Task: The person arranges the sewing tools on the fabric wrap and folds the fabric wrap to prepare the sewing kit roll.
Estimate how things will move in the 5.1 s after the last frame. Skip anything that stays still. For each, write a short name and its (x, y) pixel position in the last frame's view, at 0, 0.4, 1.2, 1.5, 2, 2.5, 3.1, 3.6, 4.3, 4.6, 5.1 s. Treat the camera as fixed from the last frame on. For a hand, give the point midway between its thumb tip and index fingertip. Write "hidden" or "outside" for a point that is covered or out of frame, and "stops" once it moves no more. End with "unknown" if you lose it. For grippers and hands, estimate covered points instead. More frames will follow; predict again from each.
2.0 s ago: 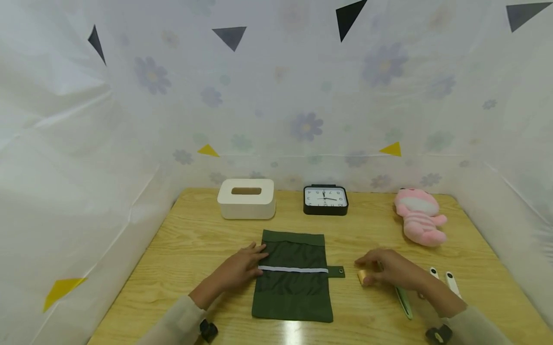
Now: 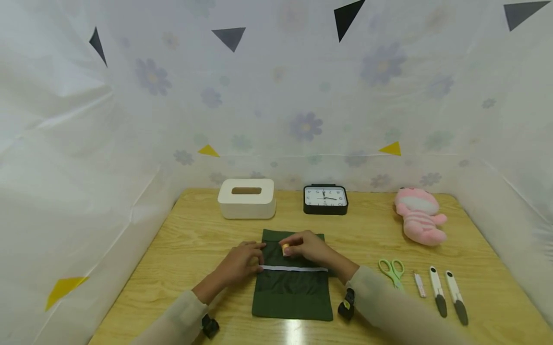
yellow thread spool: (286, 249) (270, 253) (268, 258) (268, 260) (267, 261) (267, 262) (267, 266) stops
right hand: (284, 248) (270, 248) (267, 254) (267, 255) (267, 258) (268, 259) (268, 263) (269, 265) (268, 265) (268, 265) (275, 261)

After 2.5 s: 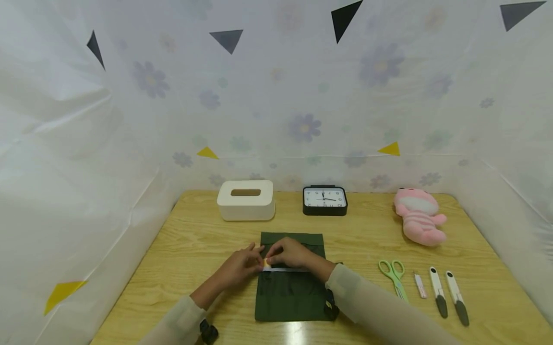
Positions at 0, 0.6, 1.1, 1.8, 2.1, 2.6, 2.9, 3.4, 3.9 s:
left hand: (265, 269) (265, 271) (264, 271) (265, 271) (265, 270) (265, 267) (272, 263) (282, 269) (281, 273)
right hand: (268, 261) (268, 264) (268, 267) (268, 266) (268, 267) (274, 262) (287, 256) (320, 251) (348, 251)

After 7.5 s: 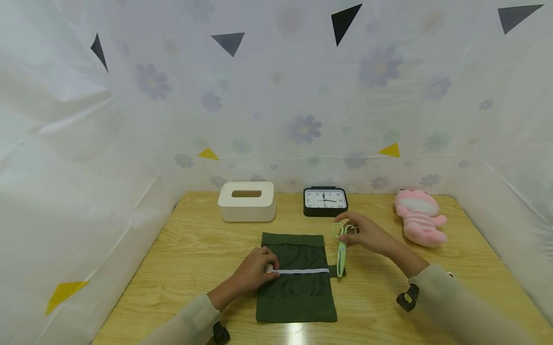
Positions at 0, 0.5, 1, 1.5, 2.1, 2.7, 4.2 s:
light green scissors: (343, 245) (315, 241) (294, 236) (286, 244) (284, 266) (284, 272) (284, 273)
right hand: (338, 230) (312, 225) (293, 221) (285, 231) (280, 249) (281, 258) (282, 258)

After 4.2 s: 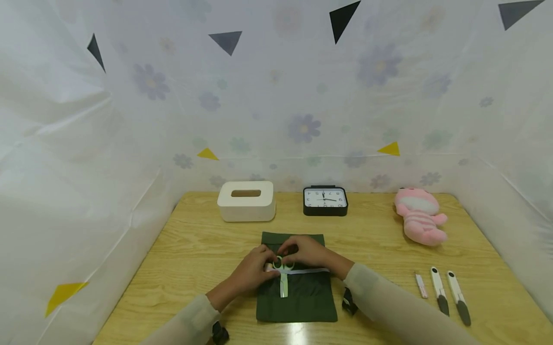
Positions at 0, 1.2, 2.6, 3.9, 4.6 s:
small pink needle case: (421, 286) (421, 286) (421, 286) (420, 283) (403, 276)
left hand: (282, 269) (286, 264) (300, 276) stops
right hand: (281, 258) (329, 252) (416, 267) (416, 278) (402, 270)

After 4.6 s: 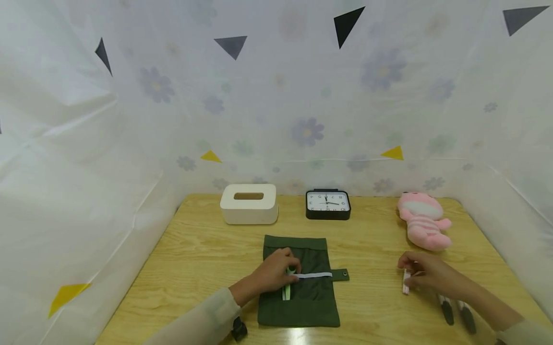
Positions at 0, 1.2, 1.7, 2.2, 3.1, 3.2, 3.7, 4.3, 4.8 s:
small pink needle case: (406, 281) (336, 258) (311, 261) (302, 263) (301, 265) (300, 266) (301, 275) stops
right hand: (405, 275) (335, 251) (310, 253) (303, 256) (303, 257) (303, 258) (300, 266) stops

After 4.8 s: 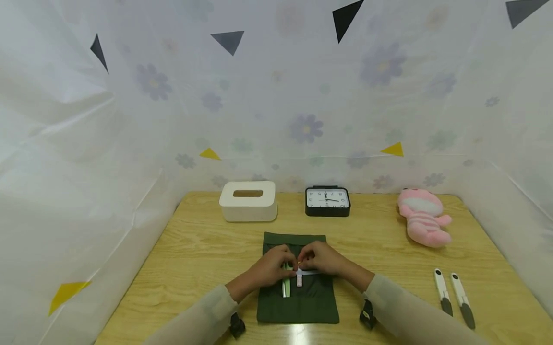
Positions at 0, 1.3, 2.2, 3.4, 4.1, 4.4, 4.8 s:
white thread snips with gray cap: (443, 292) (443, 292) (443, 292) (443, 292) (440, 292) (438, 287) (431, 283)
right hand: (301, 265) (342, 250) (404, 262) (438, 280) (442, 277) (441, 273) (436, 269)

